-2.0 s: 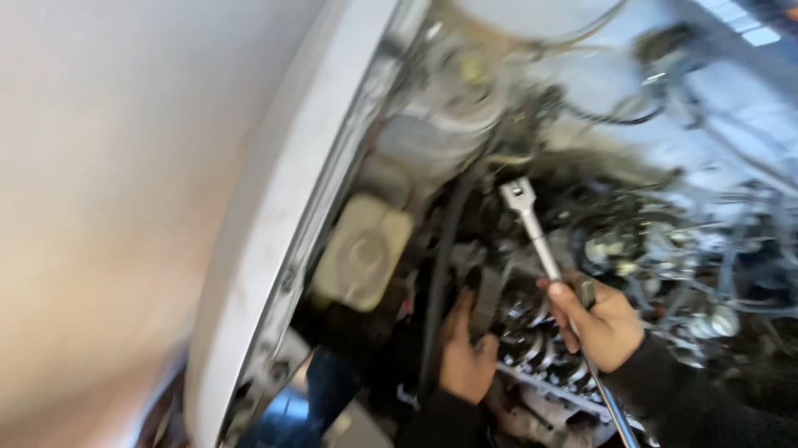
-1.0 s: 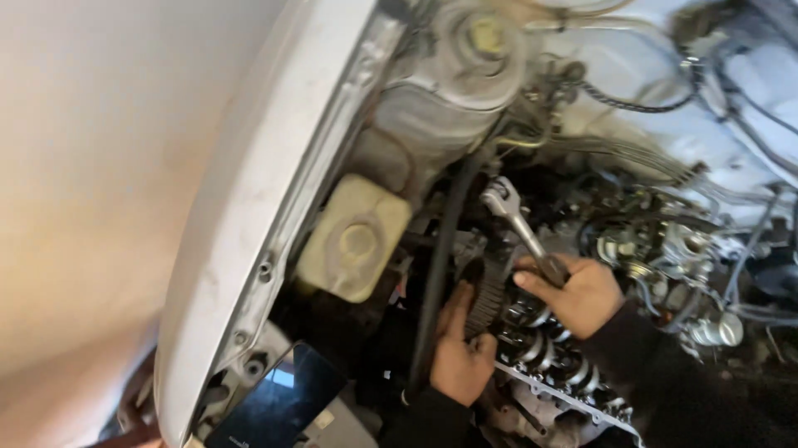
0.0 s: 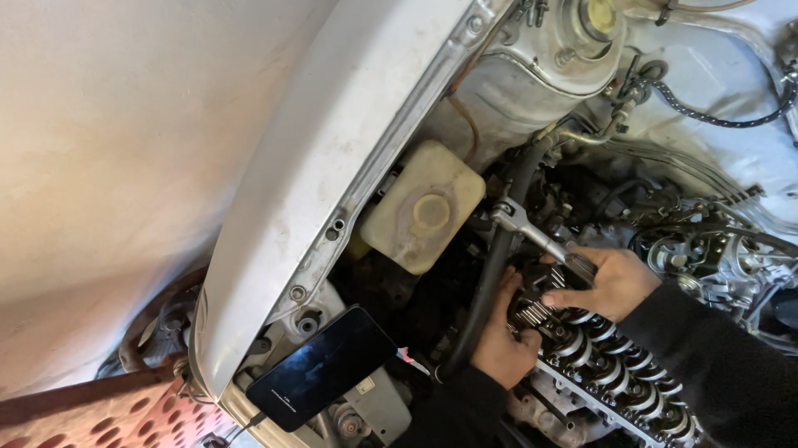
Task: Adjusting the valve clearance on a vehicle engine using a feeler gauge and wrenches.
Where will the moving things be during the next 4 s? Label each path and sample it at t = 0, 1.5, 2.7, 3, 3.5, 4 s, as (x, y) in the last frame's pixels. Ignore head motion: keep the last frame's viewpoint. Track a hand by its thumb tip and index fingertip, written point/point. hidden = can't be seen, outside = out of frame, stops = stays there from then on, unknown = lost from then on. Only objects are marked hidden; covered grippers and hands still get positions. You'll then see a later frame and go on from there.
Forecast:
left hand: (527, 329)/(515, 276) (516, 299)/(512, 273) (516, 290)/(514, 278) stops

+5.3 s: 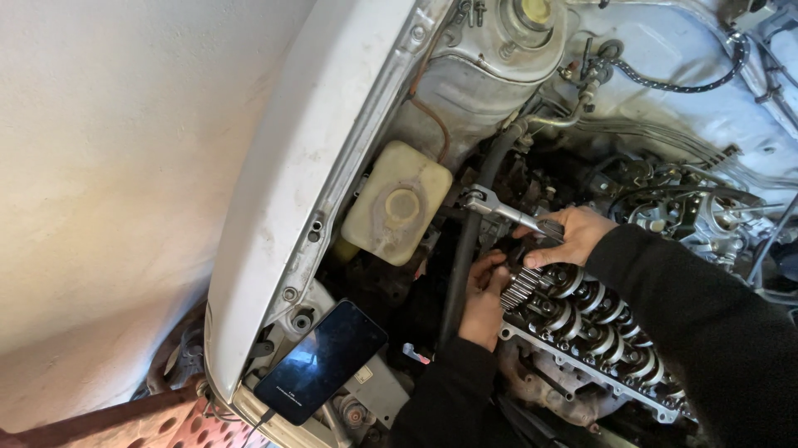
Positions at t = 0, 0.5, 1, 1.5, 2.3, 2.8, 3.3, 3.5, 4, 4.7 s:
chrome flex-head breaker bar wrench: (544, 228) (542, 229) (545, 229) (545, 228) (546, 228) (546, 228) (548, 231) (546, 230) (548, 231) outside
left hand: (504, 270)/(503, 257) (494, 264)/(497, 255) (495, 261)/(498, 249) (497, 258)/(493, 245) (493, 257)/(495, 244) (495, 258)/(485, 267) (490, 271)/(488, 273) (488, 273)/(490, 269) (486, 272)/(489, 271) (480, 269)/(476, 268)
right hand: (529, 265)/(521, 239) (529, 266)/(521, 239) (528, 266)/(521, 240) (531, 267)/(523, 240) (530, 266)/(522, 239) (531, 266)/(522, 239) (532, 268)/(523, 240) (530, 267)/(522, 240) (533, 260)/(534, 241) outside/(588, 445)

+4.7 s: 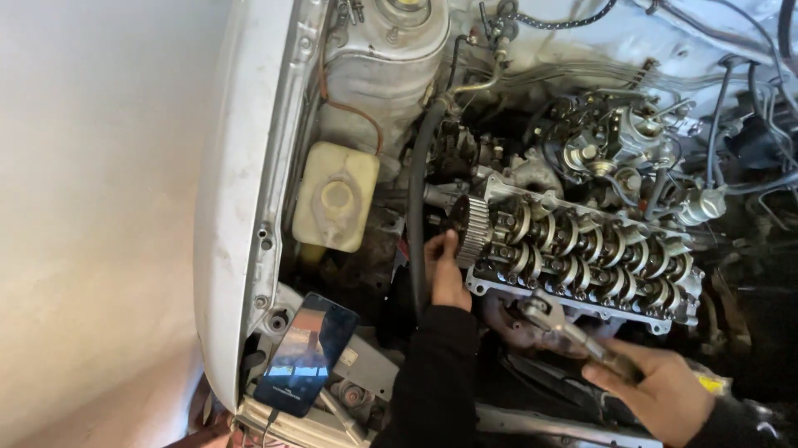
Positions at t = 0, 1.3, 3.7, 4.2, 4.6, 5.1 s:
chrome flex-head breaker bar wrench: (603, 353) (594, 353) hidden hidden hidden (593, 401)

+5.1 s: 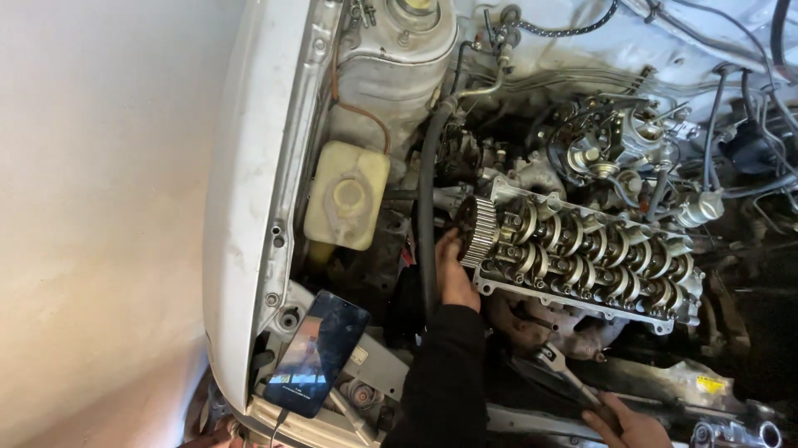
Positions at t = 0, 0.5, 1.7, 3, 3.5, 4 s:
left hand: (456, 243)/(455, 232) (460, 241)/(459, 234) (464, 227)/(458, 220) (469, 219)/(451, 212) (468, 225)/(465, 224) (466, 228)/(461, 232)

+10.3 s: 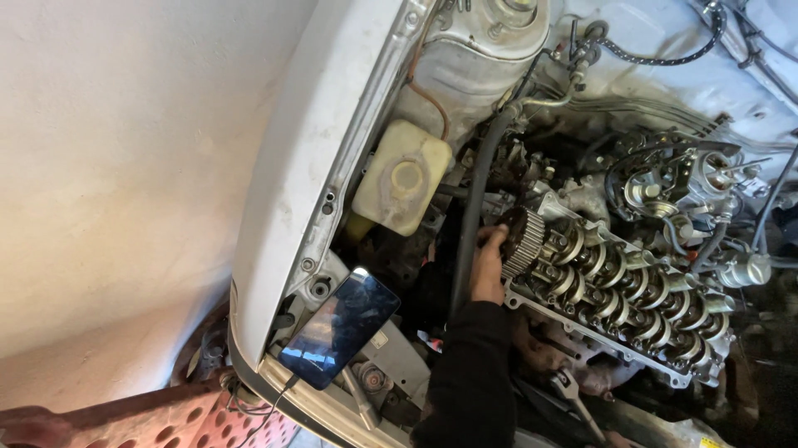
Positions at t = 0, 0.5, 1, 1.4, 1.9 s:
chrome flex-head breaker bar wrench: hidden hidden (581, 445) (570, 447) (554, 430)
left hand: (502, 229)/(500, 222) (504, 235)/(507, 226) (493, 239)/(493, 239) (490, 249)/(485, 251) (480, 245)/(476, 246)

